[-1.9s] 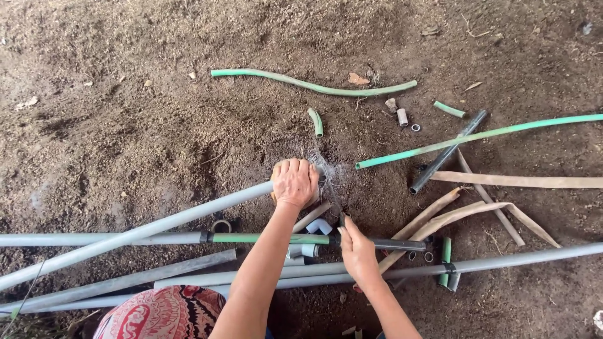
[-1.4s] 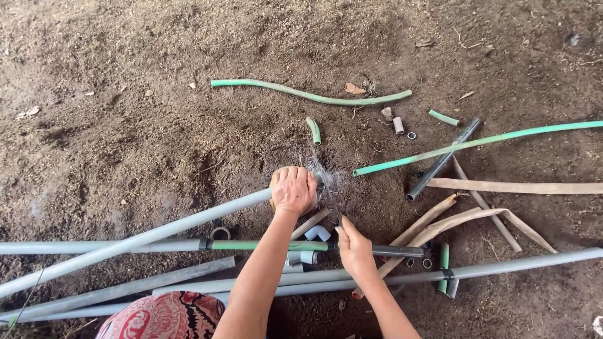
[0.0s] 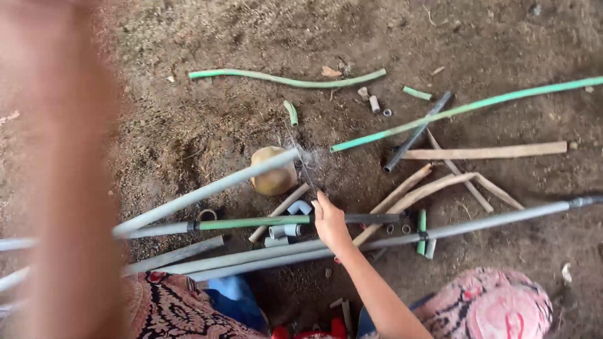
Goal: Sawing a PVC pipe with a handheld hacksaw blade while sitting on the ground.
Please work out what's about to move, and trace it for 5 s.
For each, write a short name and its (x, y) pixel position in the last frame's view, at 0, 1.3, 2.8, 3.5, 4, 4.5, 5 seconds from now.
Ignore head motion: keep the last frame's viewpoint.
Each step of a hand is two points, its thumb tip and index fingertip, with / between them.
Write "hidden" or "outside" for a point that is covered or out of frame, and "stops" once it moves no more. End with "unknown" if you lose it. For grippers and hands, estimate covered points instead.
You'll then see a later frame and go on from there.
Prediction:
long gray PVC pipe with elbow fitting: (155, 215) (155, 215) (135, 220) stops
hacksaw blade with dark handle: (308, 172) (314, 186) (315, 189) (308, 178) (312, 183) (313, 185) (314, 189)
left hand: (114, 18)/(119, 26) (186, 47)/(200, 37) (279, 149)/(273, 156) (282, 150)/(275, 158) stops
right hand: (315, 203)/(318, 190) (310, 206)/(312, 191) (318, 220)/(322, 205) (315, 211)/(318, 196) (316, 215)/(319, 199) (317, 215)/(321, 201) (319, 224)/(324, 208)

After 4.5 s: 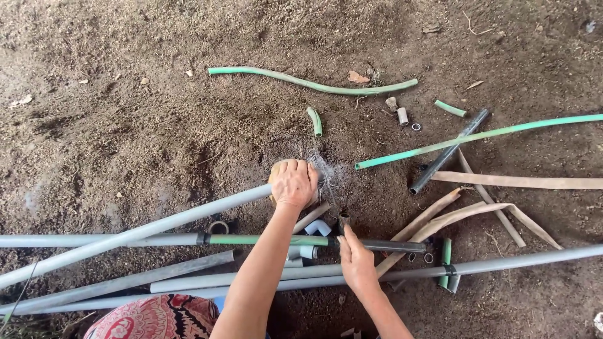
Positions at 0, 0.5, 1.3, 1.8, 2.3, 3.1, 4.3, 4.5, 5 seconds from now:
hacksaw blade with dark handle: (339, 204) (339, 208) (339, 199) (341, 209) (341, 203) (340, 208) (334, 190) (341, 210) (343, 209)
right hand: (341, 238)/(346, 222) (342, 248)/(348, 230) (340, 238)/(344, 219) (342, 246)/(346, 229) (342, 241)/(347, 224) (342, 245)/(347, 229) (338, 226)/(343, 211) (343, 246)/(348, 230) (345, 247)/(349, 231)

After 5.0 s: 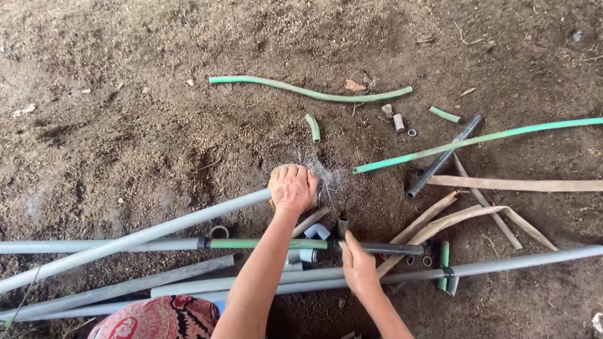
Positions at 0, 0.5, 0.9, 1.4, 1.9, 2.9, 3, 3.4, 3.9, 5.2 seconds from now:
hacksaw blade with dark handle: (338, 211) (337, 205) (338, 212) (337, 208) (335, 205) (333, 199) (336, 204) (331, 197) (336, 205) (336, 209)
right hand: (341, 248)/(345, 232) (339, 243)/(343, 227) (342, 250)/(345, 231) (339, 246)/(344, 228) (337, 244)/(342, 229) (336, 237)/(341, 222) (339, 244)/(343, 228) (336, 237)/(340, 223) (340, 246)/(343, 229) (342, 248)/(345, 232)

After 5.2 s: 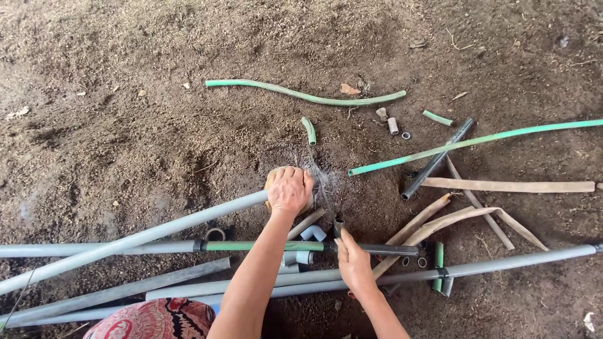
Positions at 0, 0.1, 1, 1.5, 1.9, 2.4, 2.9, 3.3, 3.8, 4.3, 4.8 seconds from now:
hacksaw blade with dark handle: (334, 209) (336, 215) (336, 217) (336, 215) (336, 217) (336, 213) (332, 204) (336, 213) (329, 194) (331, 197) (332, 205)
right hand: (339, 247)/(342, 231) (343, 257)/(345, 238) (344, 257)/(347, 240) (343, 252)/(346, 235) (341, 253)/(345, 237) (341, 251)/(345, 235) (338, 242)/(342, 228) (341, 251)/(345, 234) (332, 239)/(337, 215) (340, 242)/(341, 221) (339, 246)/(342, 228)

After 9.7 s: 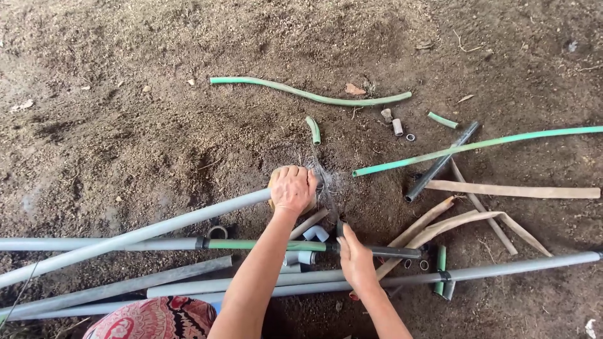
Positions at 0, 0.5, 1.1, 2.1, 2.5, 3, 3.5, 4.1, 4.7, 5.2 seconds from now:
long gray PVC pipe with elbow fitting: (147, 232) (148, 233) (147, 231) (125, 244) (170, 217) (177, 205) (167, 182) (165, 200) (177, 199) (178, 197)
hacksaw blade with dark handle: (334, 205) (333, 195) (336, 207) (337, 201) (354, 192) (361, 189) (357, 197) (342, 197) (341, 200) (345, 202)
left hand: (311, 171)/(302, 177) (312, 170)/(303, 177) (311, 171)/(302, 177) (316, 176)/(307, 179) (289, 189)/(288, 172) (281, 180)/(292, 163) (282, 178)/(294, 164) (319, 176)/(307, 174) (319, 169)/(308, 177) (320, 168)/(310, 176)
right hand: (342, 248)/(346, 230) (340, 239)/(343, 221) (343, 251)/(346, 230) (345, 240)/(348, 221) (360, 226)/(363, 210) (365, 223)/(370, 207) (360, 232)/(365, 215) (346, 236)/(350, 216) (349, 245)/(353, 222) (351, 247)/(354, 225)

